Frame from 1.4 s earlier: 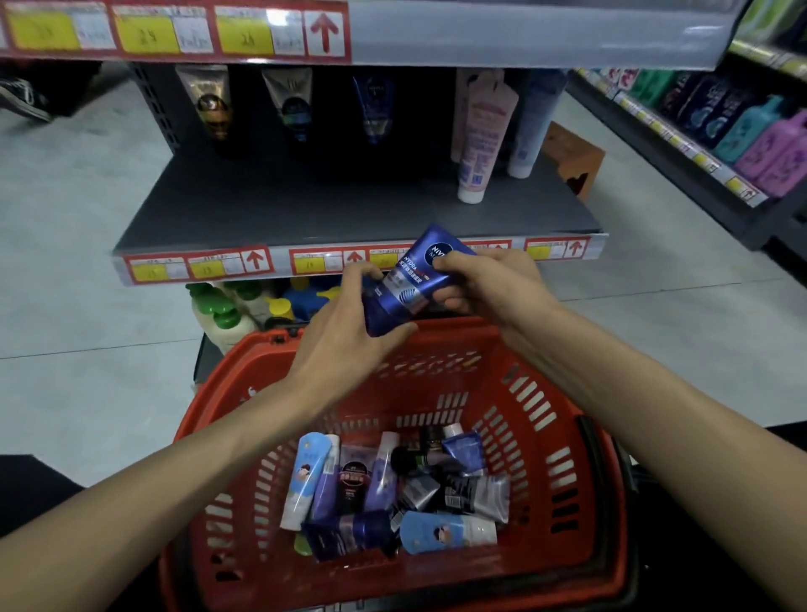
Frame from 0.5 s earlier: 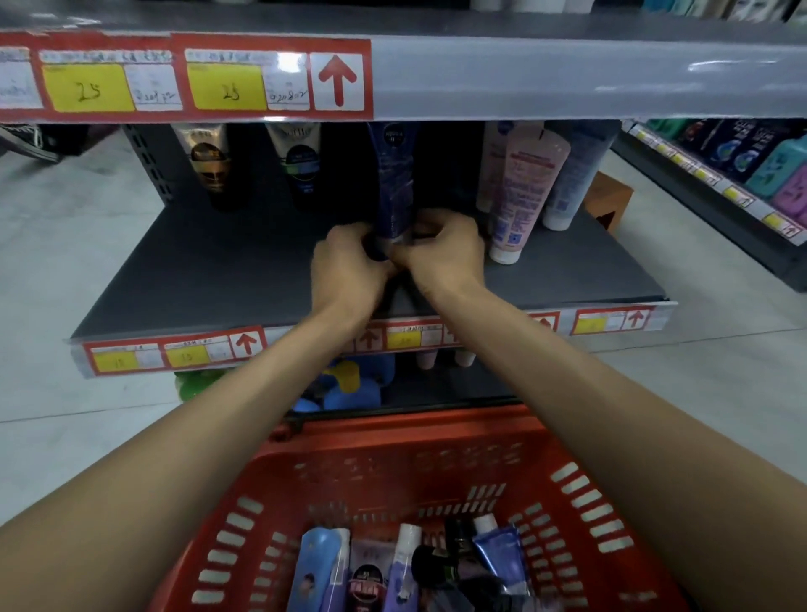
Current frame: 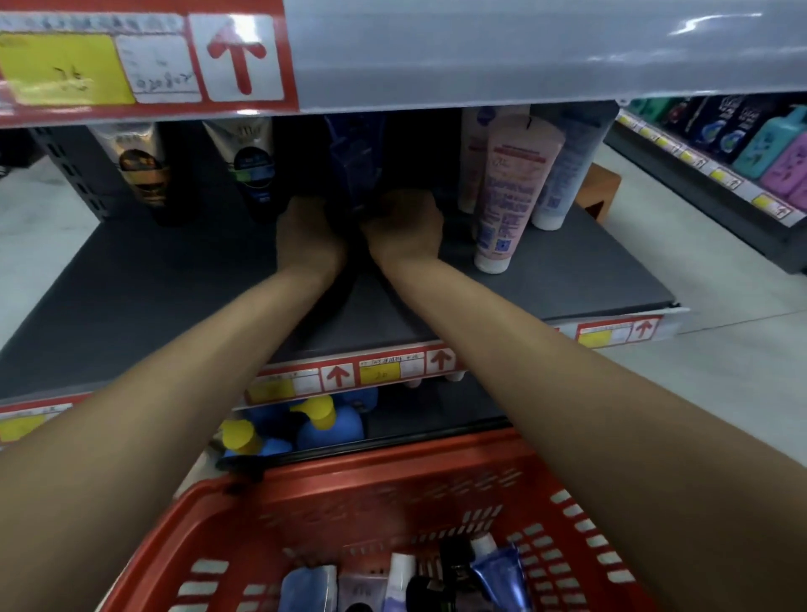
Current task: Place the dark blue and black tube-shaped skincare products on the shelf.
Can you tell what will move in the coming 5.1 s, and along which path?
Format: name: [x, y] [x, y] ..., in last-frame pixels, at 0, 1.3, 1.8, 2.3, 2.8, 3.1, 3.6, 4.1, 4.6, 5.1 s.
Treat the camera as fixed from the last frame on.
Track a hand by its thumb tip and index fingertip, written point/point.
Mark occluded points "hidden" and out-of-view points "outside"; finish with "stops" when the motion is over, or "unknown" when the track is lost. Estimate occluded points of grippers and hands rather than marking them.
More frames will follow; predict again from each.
dark blue Nivea tube: outside outside outside outside outside outside outside [451, 477] [350, 306] [355, 227]
left hand: [335, 216]/[341, 230] [428, 407]/[422, 360] outside/[419, 590] outside outside outside [421, 584]/[415, 551] [374, 499]/[394, 479] [329, 355]/[326, 332] [340, 298]/[337, 249]
right hand: [367, 207]/[368, 211] [446, 447]/[482, 315] outside/[480, 569] outside outside/[509, 596] [564, 593]/[507, 550] [462, 611]/[413, 526] [427, 540]/[415, 472] [347, 370]/[380, 329] [356, 268]/[362, 252]

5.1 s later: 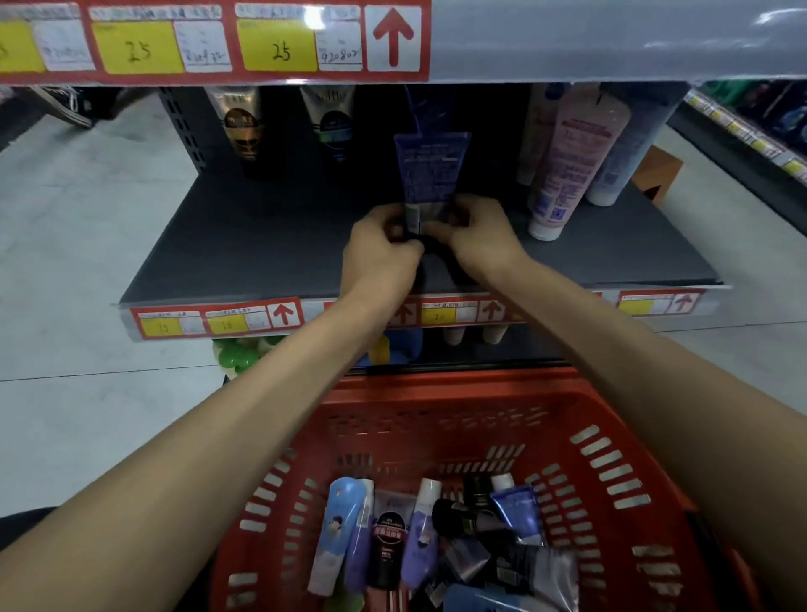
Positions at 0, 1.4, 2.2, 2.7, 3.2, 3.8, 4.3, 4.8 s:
dark blue Nivea tube: [430, 187] [431, 170] stops
silver, black and blue Softto tube: [458, 565] [458, 565] [458, 565] [449, 569] [431, 534] [427, 371] [377, 325] [346, 243]
left hand: [413, 246]/[412, 205] [430, 425]/[449, 390] [424, 566]/[420, 559] [472, 551]/[455, 563] [425, 497]/[456, 535] [395, 345]/[446, 341] [334, 308]/[406, 302] [314, 248]/[346, 255]
right hand: [424, 225]/[428, 211] [524, 452]/[508, 393] [649, 551]/[600, 531] [649, 525]/[590, 502] [589, 537]/[572, 527] [466, 481]/[465, 379] [388, 420]/[411, 338] [311, 318]/[354, 270]

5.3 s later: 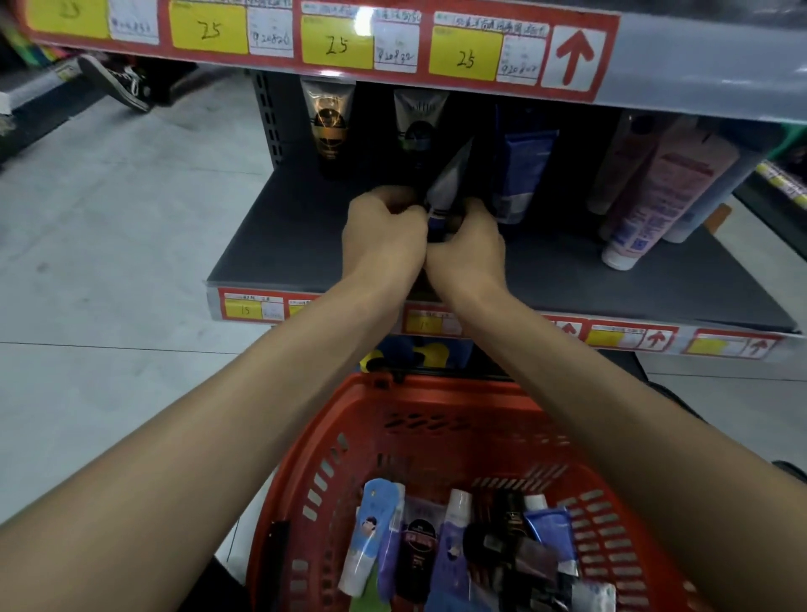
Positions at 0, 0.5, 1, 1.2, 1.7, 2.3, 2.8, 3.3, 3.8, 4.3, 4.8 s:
silver, black and blue Softto tube: [445, 192] [415, 159] stops
silver, black and blue Softto tube: [567, 596] [567, 596] [567, 596] [567, 596] [567, 596] [556, 600] [582, 605] [609, 483] [579, 396] [574, 388] [585, 362]
left hand: [417, 218]/[425, 195] [393, 226]/[412, 188] [378, 251]/[408, 226] [412, 271]/[441, 254] [503, 441]/[536, 436] [516, 492]/[543, 494] [532, 487]/[562, 493] [563, 531]/[574, 418] [571, 445]/[594, 454] [593, 449]/[580, 432] [639, 452]/[560, 384]
right hand: [418, 238]/[438, 213] [394, 188]/[433, 167] [429, 244]/[435, 211] [460, 270]/[471, 218] [592, 523]/[562, 502] outside/[593, 601] [600, 611]/[609, 600] [681, 480]/[740, 525] [690, 407]/[723, 442] [644, 454]/[632, 448] [640, 427]/[624, 401]

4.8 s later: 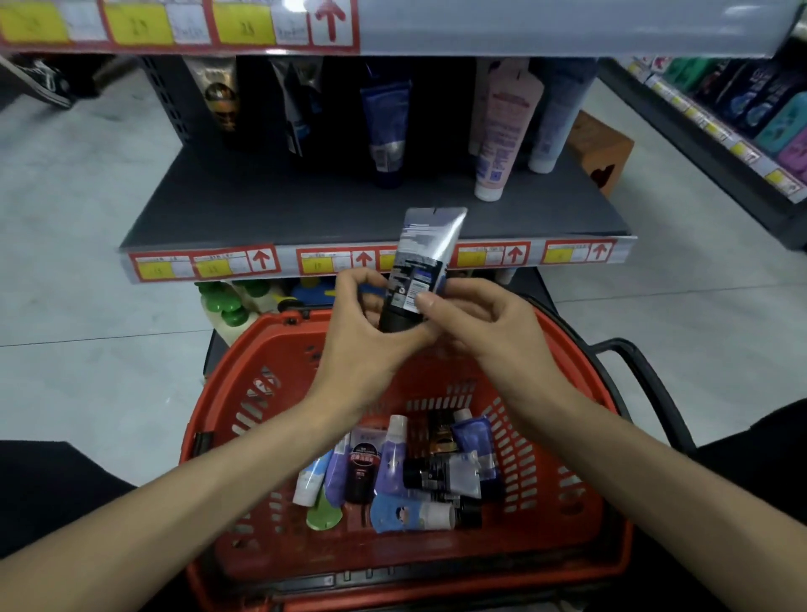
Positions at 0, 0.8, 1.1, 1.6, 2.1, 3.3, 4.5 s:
silver, black and blue Softto tube: [421, 269] [312, 162] [303, 148] [302, 129] [297, 141] stops
dark blue Nivea tube: [475, 443] [475, 443] [475, 443] [475, 443] [475, 443] [475, 443] [480, 411]
left hand: [444, 323]/[391, 284] [297, 210]/[285, 182] [289, 190]/[283, 177] [276, 167]/[282, 151] [295, 195]/[301, 176] [411, 448]/[427, 448] [473, 398]/[477, 387]
right hand: [426, 298]/[432, 287] [299, 210]/[308, 177] [296, 188]/[304, 166] [308, 162]/[316, 149] [325, 191]/[360, 162] [552, 429]/[525, 420] [549, 390]/[527, 386]

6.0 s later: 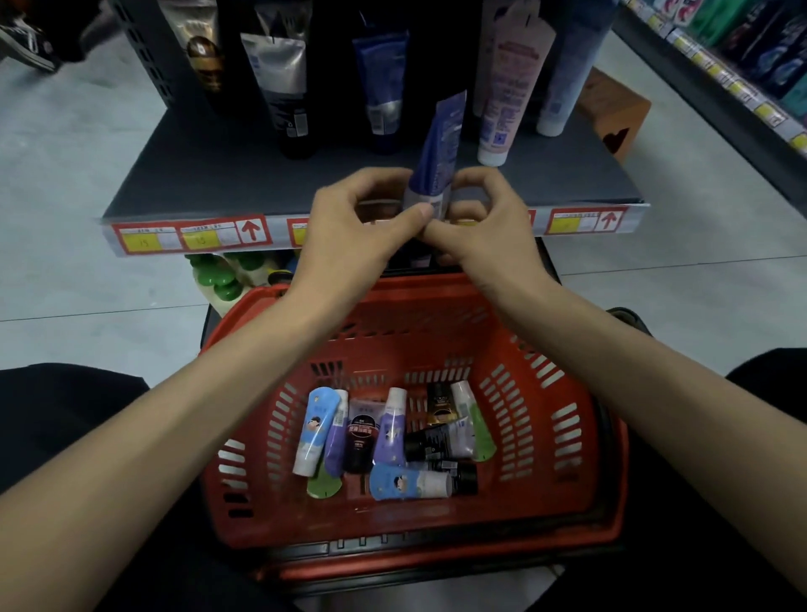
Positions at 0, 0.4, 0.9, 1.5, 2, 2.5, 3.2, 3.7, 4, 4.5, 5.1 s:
dark blue Nivea tube: [435, 164] [404, 127] [385, 110] [384, 127] stops
green tube with white cap: [474, 423] [474, 423] [474, 423] [474, 423] [474, 423] [474, 423] [474, 423] [479, 425] [474, 409] [464, 376] [429, 380]
left hand: [427, 208]/[417, 180] [403, 176]/[391, 149] [380, 160]/[367, 138] [356, 173]/[368, 139] [417, 276]/[435, 254] [398, 364]/[418, 363] [398, 391]/[415, 384] [477, 405]/[482, 396] unknown
right hand: [413, 220]/[443, 187] [387, 192]/[414, 148] [381, 173]/[407, 148] [384, 176]/[436, 128] [470, 302]/[481, 263] [511, 417]/[486, 393] [552, 376]/[534, 384] [547, 373]/[528, 373] unknown

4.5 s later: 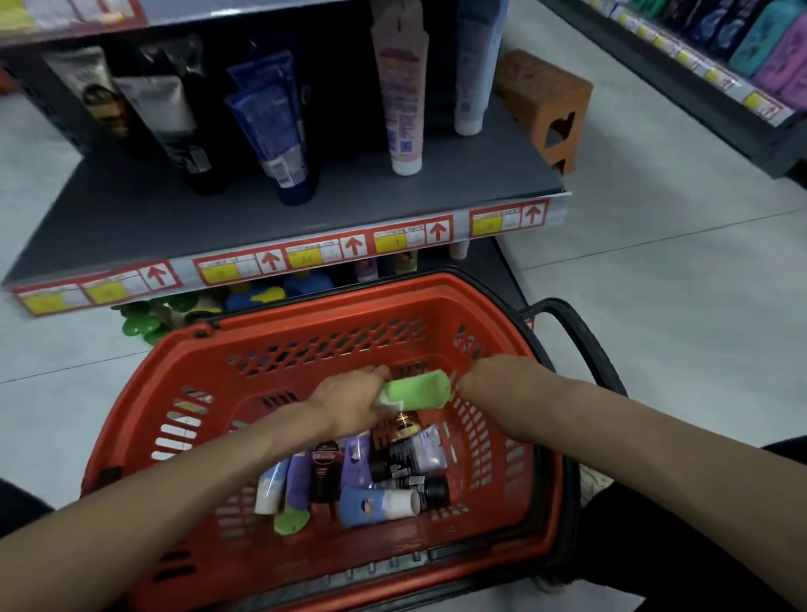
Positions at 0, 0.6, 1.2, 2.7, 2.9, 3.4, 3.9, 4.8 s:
green tube with white cap: [414, 392] [363, 406] [361, 467] [376, 478] [376, 478] [376, 478] [376, 478] hidden
silver, black and gold tube: [403, 425] [403, 425] [403, 425] [399, 423] [375, 400] [220, 344] [50, 246] [74, 136]
left hand: [396, 407]/[389, 386] [373, 435]/[366, 413] [348, 482]/[350, 468] [384, 438]/[377, 416] [369, 426]/[351, 417] [217, 362]/[251, 366] [73, 265]/[86, 245] [120, 155]/[105, 162]
right hand: [491, 394]/[473, 391] [414, 411]/[405, 391] [449, 466]/[445, 450] [469, 453]/[455, 446] [458, 442]/[456, 436] [229, 372]/[251, 350] [108, 282]/[104, 251] [122, 187]/[121, 162]

